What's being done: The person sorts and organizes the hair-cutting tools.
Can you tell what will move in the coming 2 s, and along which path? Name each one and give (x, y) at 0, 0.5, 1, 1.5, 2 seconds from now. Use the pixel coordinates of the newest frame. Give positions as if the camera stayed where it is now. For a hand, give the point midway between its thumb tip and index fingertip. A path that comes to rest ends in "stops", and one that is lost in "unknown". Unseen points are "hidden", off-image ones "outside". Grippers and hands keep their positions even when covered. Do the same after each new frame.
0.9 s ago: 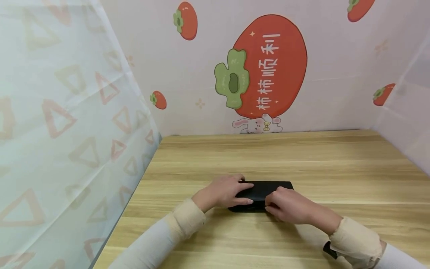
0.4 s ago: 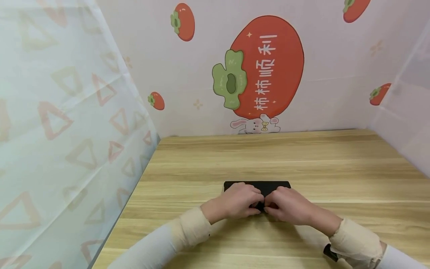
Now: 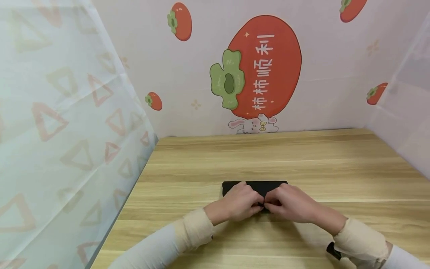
left hand: (259, 212) (255, 211) (250, 209) (234, 210) unknown
right hand: (263, 209) (261, 193) (256, 196) (255, 196) unknown

